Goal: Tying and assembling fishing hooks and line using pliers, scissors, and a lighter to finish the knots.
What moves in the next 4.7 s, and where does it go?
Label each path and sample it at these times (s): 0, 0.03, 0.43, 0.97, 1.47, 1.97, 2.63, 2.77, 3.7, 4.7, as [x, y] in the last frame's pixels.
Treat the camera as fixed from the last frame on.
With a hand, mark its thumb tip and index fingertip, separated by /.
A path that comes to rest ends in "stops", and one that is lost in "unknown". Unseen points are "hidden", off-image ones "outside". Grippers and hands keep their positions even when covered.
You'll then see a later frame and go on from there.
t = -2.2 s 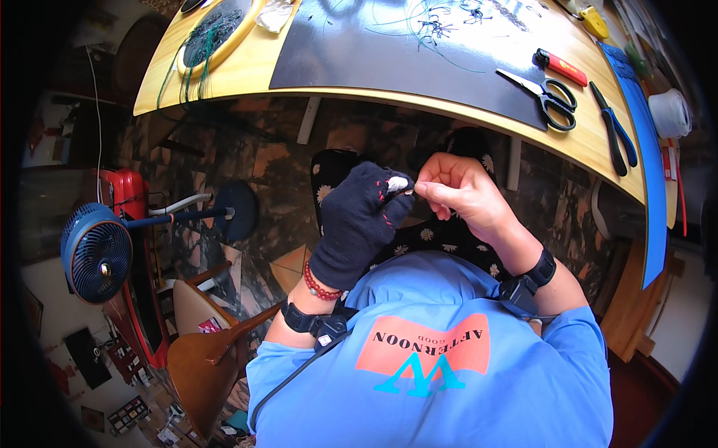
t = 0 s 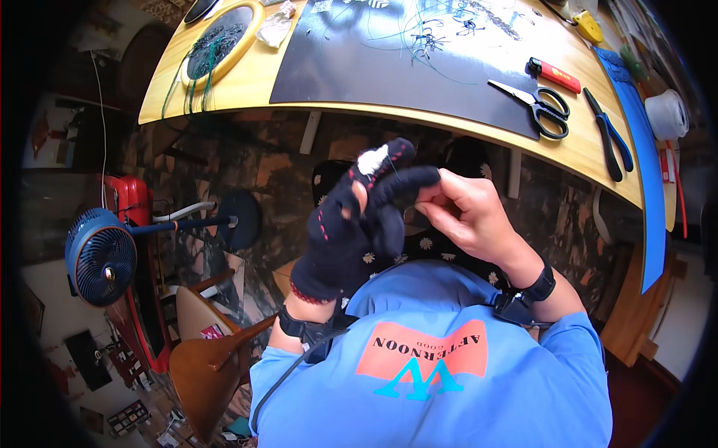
fishing hook with green line: [411, 208] [409, 214] [421, 198] [414, 192] [417, 188] [427, 196] [418, 198] [425, 191] [417, 180] [414, 195]
left hand: [355, 182]/[401, 156] [348, 173]/[393, 148] [373, 181]/[388, 189] [392, 195]/[420, 170] [390, 192]/[420, 172] [397, 193]/[404, 183] [373, 170]/[393, 159] [383, 183]/[392, 177] [353, 197]/[403, 165] [381, 181]/[402, 184]
right hand: [424, 206]/[432, 201] [424, 213]/[431, 208] [434, 200]/[436, 201] [426, 190]/[433, 190] [428, 191]/[435, 188] [439, 192]/[443, 191] [431, 198]/[438, 195] [435, 189]/[441, 187] [430, 185]/[437, 182] [429, 194]/[437, 191]

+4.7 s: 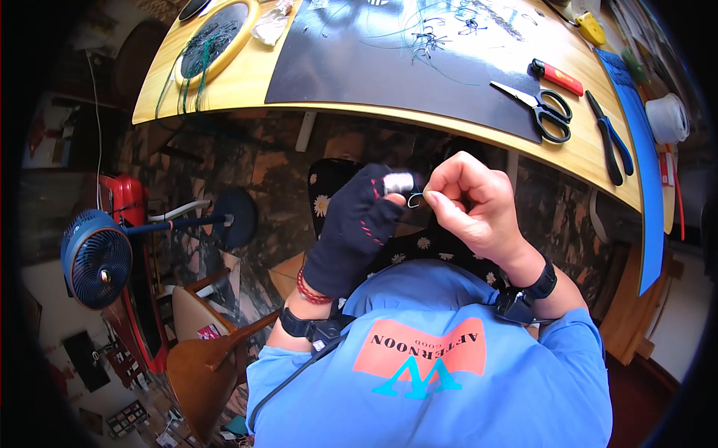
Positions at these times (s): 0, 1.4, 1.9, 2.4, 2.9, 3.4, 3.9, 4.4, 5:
fishing hook with green line: [414, 197] [414, 198] [411, 201] [414, 190] [418, 203] [420, 212] [419, 203] [422, 204] [393, 179]
left hand: [381, 184]/[401, 185] [386, 193]/[397, 191] [347, 178]/[393, 163] [379, 204]/[405, 181] [407, 209]/[403, 159] [413, 215]/[413, 168] [404, 207]/[402, 165] [413, 209]/[401, 170] [370, 187]/[347, 162]
right hand: [429, 196]/[438, 193] [428, 198]/[437, 195] [428, 202]/[437, 199] [429, 193]/[436, 191] [438, 207]/[442, 203] [438, 215]/[442, 211] unknown

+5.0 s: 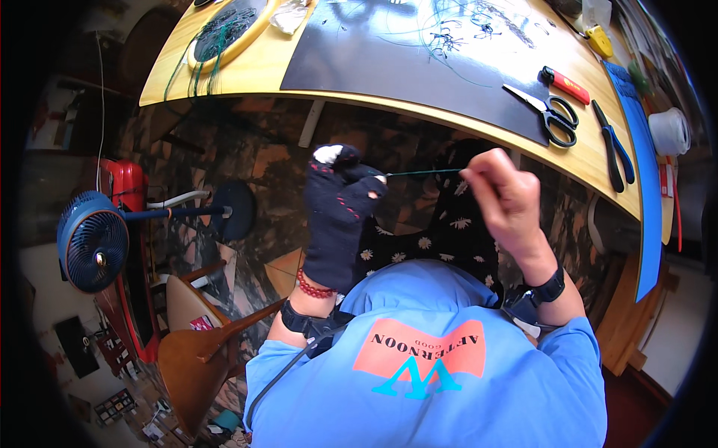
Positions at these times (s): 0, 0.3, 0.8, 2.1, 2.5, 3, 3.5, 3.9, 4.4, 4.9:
fishing hook with green line: [402, 174] [399, 173] [411, 184] [413, 193] [413, 194] [399, 179] [408, 190] [409, 193] [405, 191] [411, 193]
left hand: [378, 181]/[357, 155] [376, 183]/[353, 157] [400, 190]/[378, 161] [406, 201]/[397, 180] [403, 202]/[398, 190] [386, 187]/[375, 172] [400, 190]/[398, 176] [410, 196]/[402, 175] [406, 197]/[401, 186] [408, 200]/[403, 190]
right hand: [470, 175]/[476, 177] [496, 173]/[499, 174] [418, 191]/[419, 181] [451, 164]/[438, 173] [447, 165]/[439, 169] [439, 180]/[442, 172] [418, 198]/[423, 192] [418, 183]/[419, 184] [411, 193]/[419, 192] [420, 194]/[424, 189]

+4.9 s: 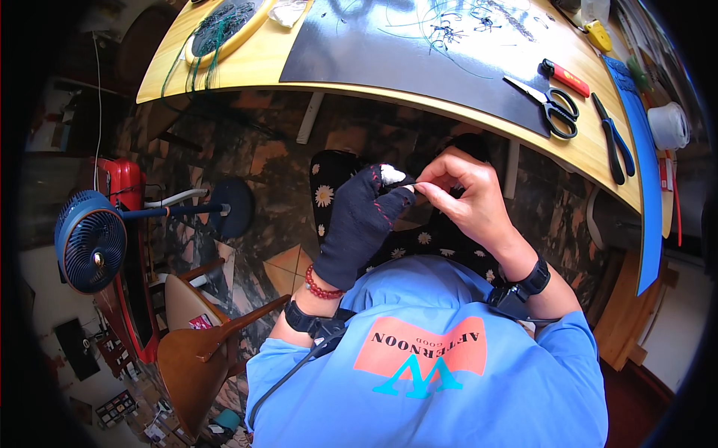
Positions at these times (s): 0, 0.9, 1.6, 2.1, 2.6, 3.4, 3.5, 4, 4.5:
fishing hook with green line: [412, 186] [424, 178] [416, 168] [405, 168] [404, 170] [414, 161] [406, 163] [406, 170] [423, 167]
blue and black pliers: [613, 136] [613, 136] [620, 124] [461, 179] [447, 175] [451, 175] [446, 179] [446, 180] [455, 176]
left hand: [409, 193]/[403, 183] [413, 186]/[414, 179] [400, 169]/[395, 177] [386, 172]/[389, 178] [392, 174]/[392, 181] [385, 176]/[402, 174] [371, 167]/[393, 158] [343, 155]/[369, 146] [367, 161]/[388, 154]
right hand: [421, 187]/[425, 182] [432, 184]/[438, 177] [621, 139]/[628, 145] [478, 199]/[479, 185] [471, 195]/[467, 179] [450, 194]/[471, 190] [446, 198]/[467, 194] [446, 200]/[467, 197] [452, 197]/[474, 194]

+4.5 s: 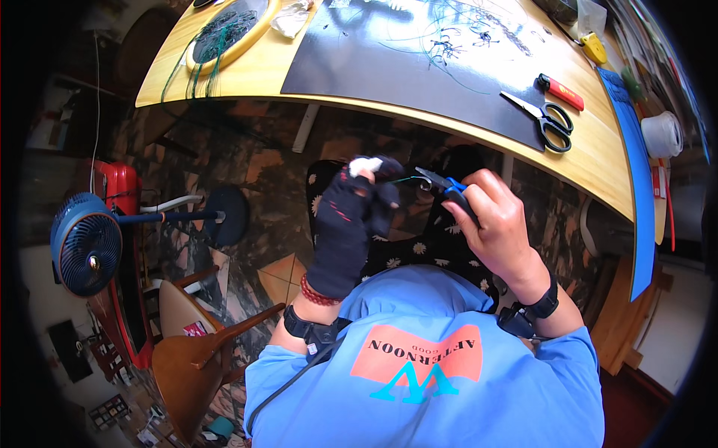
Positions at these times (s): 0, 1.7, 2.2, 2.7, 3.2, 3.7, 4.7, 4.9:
fishing hook with green line: [420, 180] [414, 193] [419, 192] [413, 191] [405, 193] [405, 184] [410, 185] [417, 181]
blue and black pliers: [451, 189] [448, 207] [448, 205] [448, 207] [441, 210] [444, 202] [451, 204] [459, 201]
left hand: [364, 174]/[385, 167] [404, 220]/[415, 212] [407, 222]/[419, 214] [405, 207]/[410, 199] [409, 204]/[406, 204] [396, 194]/[393, 196] [396, 196]/[386, 187] [388, 208]/[385, 200]
right hand: [448, 209]/[469, 206] [443, 221]/[458, 220] [439, 217]/[450, 224] [442, 219]/[453, 223] [435, 224]/[446, 228] [441, 212]/[428, 218] [442, 222]/[453, 231] [453, 214]/[463, 223]

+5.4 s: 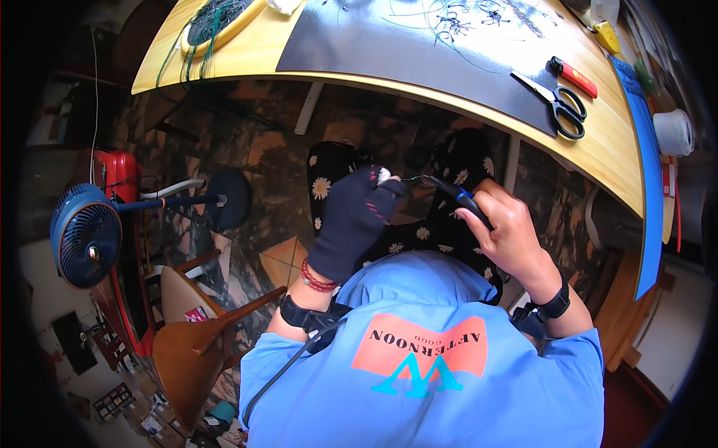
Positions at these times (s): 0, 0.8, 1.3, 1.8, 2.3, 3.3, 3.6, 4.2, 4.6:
fishing hook with green line: [416, 178] [405, 178] [408, 179] [448, 163] [449, 161] [428, 167] [422, 164] [432, 162] [434, 165]
blue and black pliers: [462, 198] [454, 198] [455, 199] [489, 186] [495, 185] [473, 185] [602, 139] [596, 119] [581, 86]
left hand: [393, 185]/[390, 181] [333, 164]/[334, 194] [334, 167]/[333, 193] [331, 182]/[336, 184] [278, 161]/[262, 143] [415, 173]/[416, 164] [407, 173]/[407, 169] [414, 172]/[412, 175] [420, 173]/[417, 168]
right hand: [460, 213]/[477, 211] [451, 217]/[464, 211] [455, 214]/[468, 210] [486, 203]/[502, 202] [493, 198]/[512, 200] [476, 204]/[497, 203] [592, 166]/[598, 164] [595, 134]/[611, 135] [568, 121]/[573, 106]

